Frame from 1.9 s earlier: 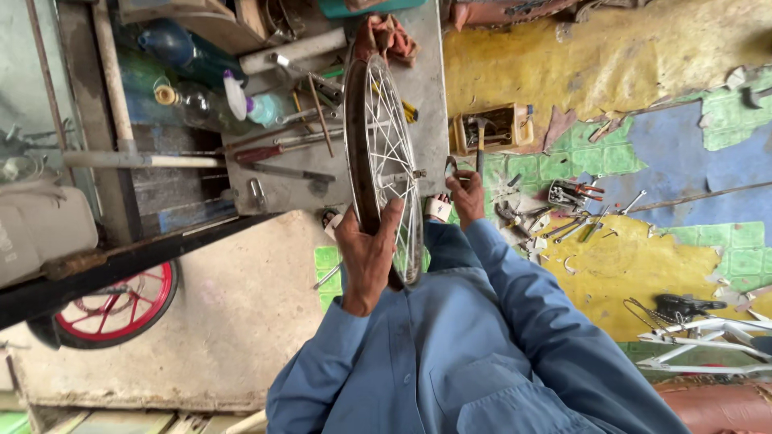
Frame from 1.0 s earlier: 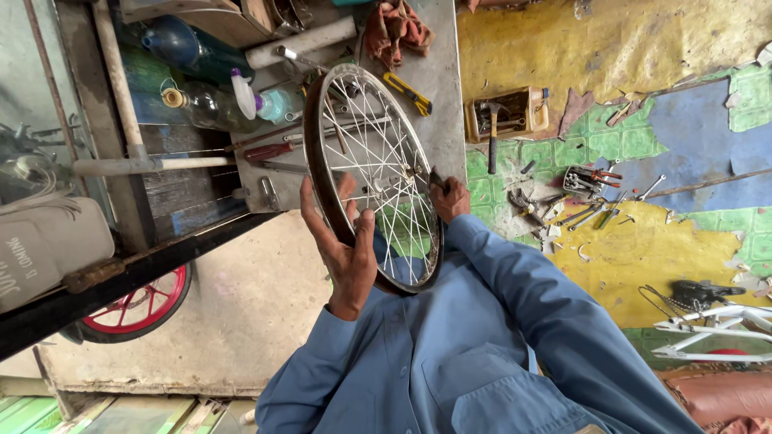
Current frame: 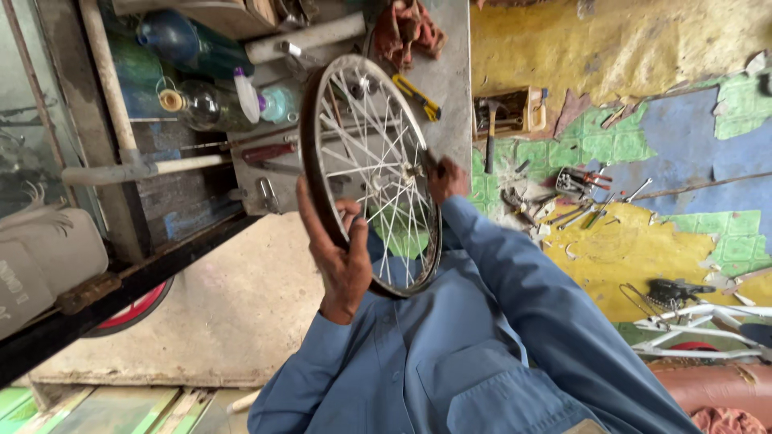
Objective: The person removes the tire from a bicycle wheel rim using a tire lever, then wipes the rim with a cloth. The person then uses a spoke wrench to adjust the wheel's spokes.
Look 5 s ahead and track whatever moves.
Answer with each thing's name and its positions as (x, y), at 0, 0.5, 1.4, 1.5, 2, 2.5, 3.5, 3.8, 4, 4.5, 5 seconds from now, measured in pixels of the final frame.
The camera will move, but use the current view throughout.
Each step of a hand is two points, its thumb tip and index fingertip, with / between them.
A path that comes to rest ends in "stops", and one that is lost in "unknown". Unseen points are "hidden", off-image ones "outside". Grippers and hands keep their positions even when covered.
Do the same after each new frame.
spoked bicycle wheel rim: (372, 177) (353, 186) (371, 179) (372, 180) (374, 181) (374, 182) (378, 184) (376, 180) (382, 182) (388, 185) (379, 184)
small dark hand tool: (432, 163) (438, 173) (433, 172) (435, 177) (436, 173) (436, 165) (437, 186) (445, 186) (439, 185) (440, 172) (438, 187)
left hand: (359, 218)/(301, 181) (317, 227)/(256, 192) (364, 229)/(308, 196) (366, 227)/(310, 194) (372, 226)/(315, 193) (373, 229)/(316, 198) (358, 178)/(313, 143) (355, 183)/(315, 153) (370, 191)/(326, 159) (383, 209)/(338, 172) (370, 201)/(324, 170)
right hand: (430, 165)/(438, 168) (430, 168)/(441, 171) (429, 166)/(437, 170) (429, 168)/(438, 174) (430, 171)/(439, 178) (430, 169)/(438, 178) (429, 182)/(444, 186) (435, 183)/(448, 196) (431, 179)/(442, 185) (436, 170)/(445, 174) (434, 183)/(443, 191)

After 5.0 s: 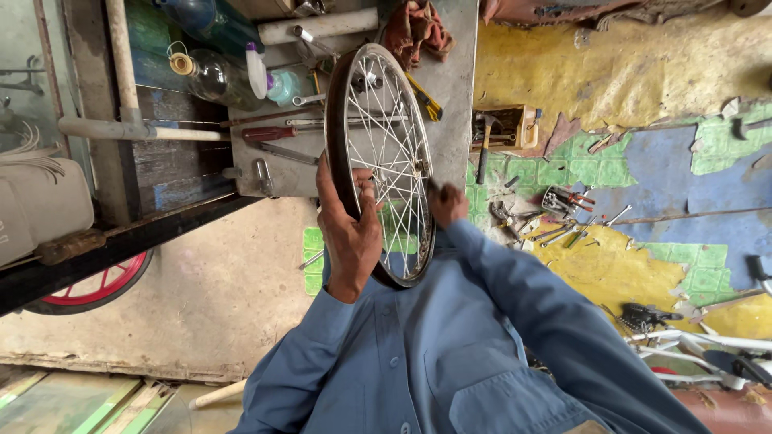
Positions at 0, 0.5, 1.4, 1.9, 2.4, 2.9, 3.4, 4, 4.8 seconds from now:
spoked bicycle wheel rim: (381, 165) (381, 164) (395, 156) (396, 162) (389, 172) (385, 168) (385, 171) (389, 169) (394, 156)
left hand: (371, 181)/(329, 146) (372, 180)/(331, 144) (397, 172)/(350, 132) (399, 173)/(361, 128) (381, 149)/(356, 133) (374, 144)/(348, 129) (371, 151)/(347, 137) (380, 152)/(354, 134) (393, 153)/(360, 136)
right hand: (429, 182)/(436, 191) (423, 186)/(435, 193) (428, 168)/(434, 173) (425, 167)/(431, 171) (425, 173)/(437, 179) (426, 186)/(437, 194) (427, 191)/(437, 194) (428, 182)/(436, 184) (427, 184)/(436, 187)

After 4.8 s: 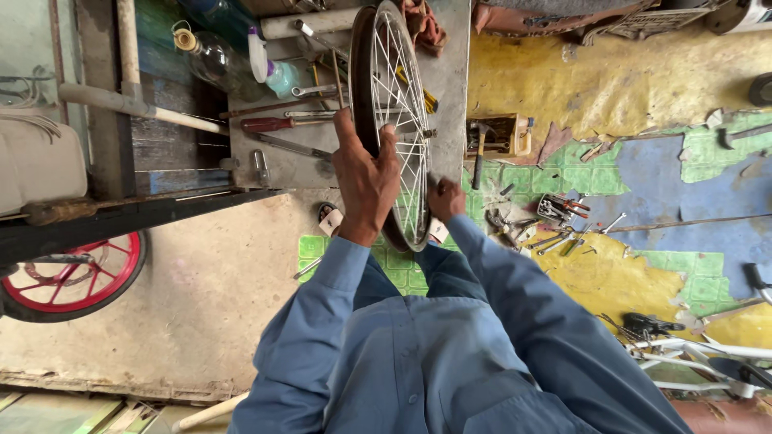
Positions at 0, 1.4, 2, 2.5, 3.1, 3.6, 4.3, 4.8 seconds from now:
spoked bicycle wheel rim: (391, 128) (388, 138) (389, 144) (385, 148) (395, 147) (377, 159) (410, 136) (411, 132)
left hand: (390, 124)/(357, 108) (383, 144)/(358, 136) (389, 158)/(362, 149) (384, 166)/(361, 159) (397, 195)/(372, 180) (367, 164)/(340, 139) (423, 170)/(405, 165) (420, 163)/(401, 157)
right hand: (423, 175)/(432, 179) (422, 169)/(432, 175) (424, 173)/(435, 172) (430, 178)/(435, 176) (424, 186)/(435, 191) (425, 187)/(439, 191) (430, 167)/(438, 171) (431, 161)/(439, 168)

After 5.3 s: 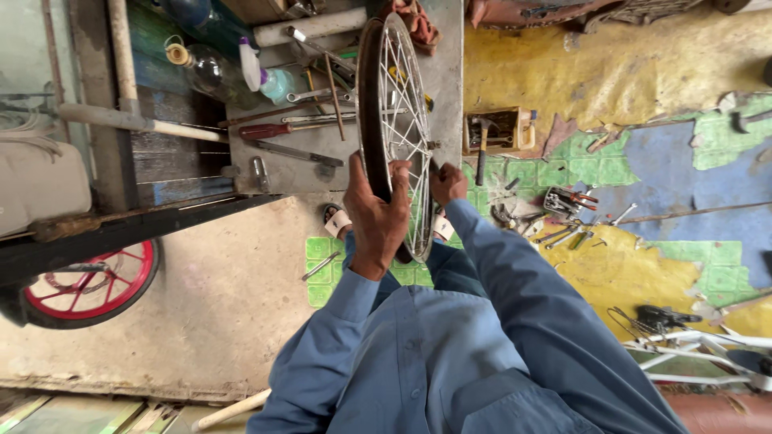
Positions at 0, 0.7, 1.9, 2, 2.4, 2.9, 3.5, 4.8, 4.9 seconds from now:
spoked bicycle wheel rim: (397, 137) (382, 145) (389, 140) (390, 141) (382, 141) (381, 145) (387, 183) (381, 148) (384, 148)
small dark hand tool: (434, 170) (433, 175) (434, 184) (435, 168) (436, 198) (434, 201) (437, 197) (432, 174) (434, 179)
left hand: (402, 169)/(384, 163) (382, 176)/(366, 150) (388, 173)/(376, 163) (391, 173)/(377, 161) (378, 173)/(363, 153) (375, 180)/(360, 154) (393, 216)/(364, 194) (370, 135)/(349, 123) (374, 134)/(353, 123)
right hand: (425, 163)/(435, 169) (421, 167)/(434, 174) (427, 178)/(435, 184) (425, 159)/(436, 167) (425, 192)/(437, 201) (424, 196)/(437, 203) (425, 191)/(438, 198) (421, 168)/(433, 172) (422, 166)/(434, 171)

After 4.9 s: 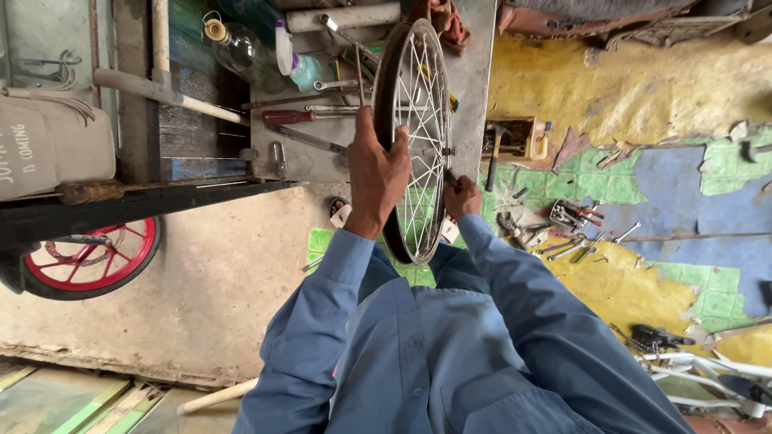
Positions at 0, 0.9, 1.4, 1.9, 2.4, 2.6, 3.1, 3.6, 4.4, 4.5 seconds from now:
small dark hand tool: (451, 180) (451, 184) (451, 183) (453, 180) (453, 182) (453, 164) (454, 167) (453, 164) (451, 182) (452, 169)
left hand: (405, 127)/(384, 115) (422, 131)/(399, 118) (401, 135)/(382, 120) (395, 137)/(377, 129) (399, 142)/(381, 136) (408, 143)/(389, 133) (418, 140)/(399, 127) (416, 136)/(394, 117) (424, 144)/(405, 132) (419, 143)/(397, 132)

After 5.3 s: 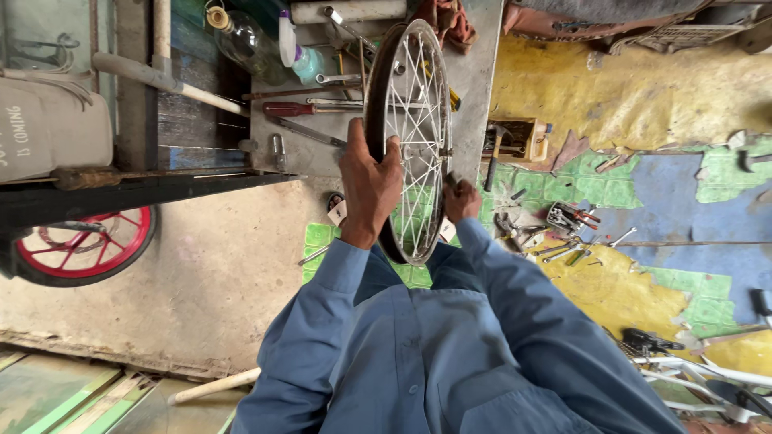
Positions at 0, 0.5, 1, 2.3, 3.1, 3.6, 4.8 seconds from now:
spoked bicycle wheel rim: (408, 142) (415, 140) (421, 138) (416, 147) (434, 142) (434, 131) (432, 120)
small dark hand tool: (451, 181) (451, 179) (453, 167) (451, 193) (466, 171) (456, 153) hidden
left hand: (396, 138)/(379, 135) (405, 138)/(388, 130) (417, 139)/(396, 126) (408, 153)/(389, 145) (427, 153)/(411, 127) (423, 137)/(407, 120) (429, 121)/(415, 91)
right hand: (436, 168)/(449, 178) (439, 165)/(449, 171) (439, 158)/(450, 169) (437, 179)/(449, 192) (457, 157)/(466, 171) (446, 138)/(456, 147) (433, 169)/(439, 176)

